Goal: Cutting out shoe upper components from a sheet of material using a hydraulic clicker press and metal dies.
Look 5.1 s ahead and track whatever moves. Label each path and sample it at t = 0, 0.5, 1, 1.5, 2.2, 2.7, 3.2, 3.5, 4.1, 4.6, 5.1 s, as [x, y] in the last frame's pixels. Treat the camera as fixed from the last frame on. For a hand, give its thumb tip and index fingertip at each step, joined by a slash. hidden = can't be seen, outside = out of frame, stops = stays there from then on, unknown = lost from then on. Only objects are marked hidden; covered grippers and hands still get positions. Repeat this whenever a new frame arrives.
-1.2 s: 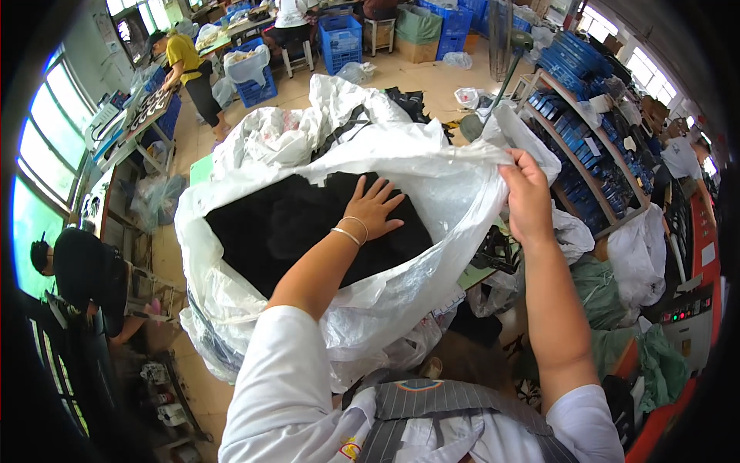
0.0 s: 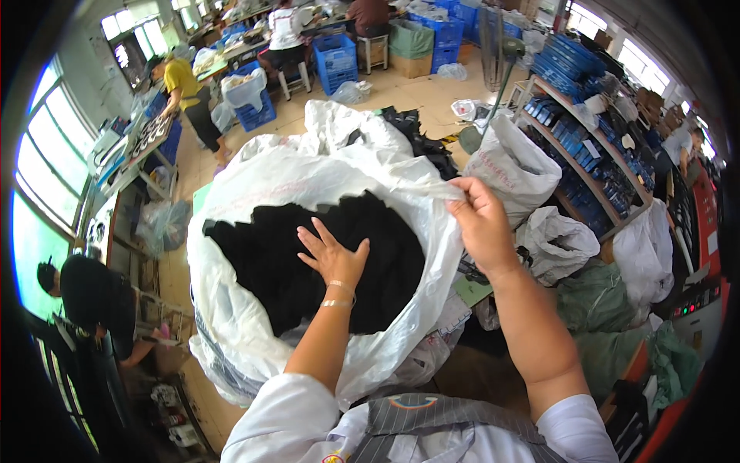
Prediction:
left hand: [365, 241]/[313, 220] [400, 280]/[393, 248] [477, 181]/[480, 143] outside unknown
right hand: [447, 198]/[443, 189] [510, 301]/[527, 266] unknown

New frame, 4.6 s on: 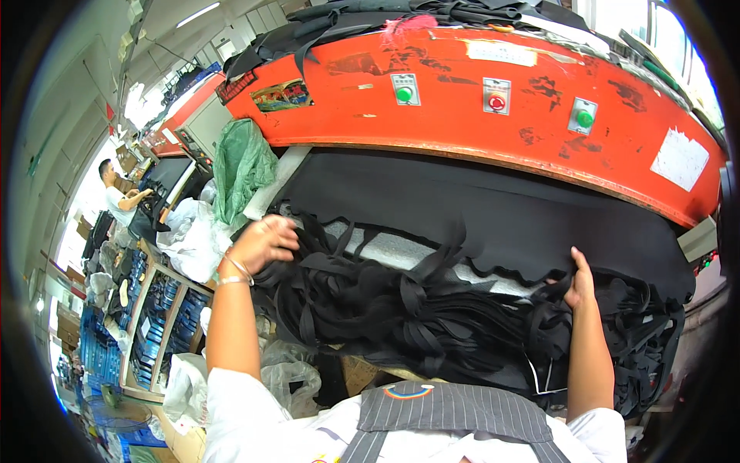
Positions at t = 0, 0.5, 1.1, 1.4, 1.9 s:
black layered fabric sheet with cutouts: [445, 266] [426, 273] [420, 281] [433, 279] [480, 284]
left hand: [283, 223]/[291, 227] [303, 182]/[294, 190] [288, 201]/[276, 207] [294, 185]/[284, 188] [322, 168]/[322, 163]
right hand: [573, 248]/[564, 248] [593, 255]/[587, 261] [589, 284]/[597, 305] [593, 266]/[599, 280] [603, 287]/[608, 281]

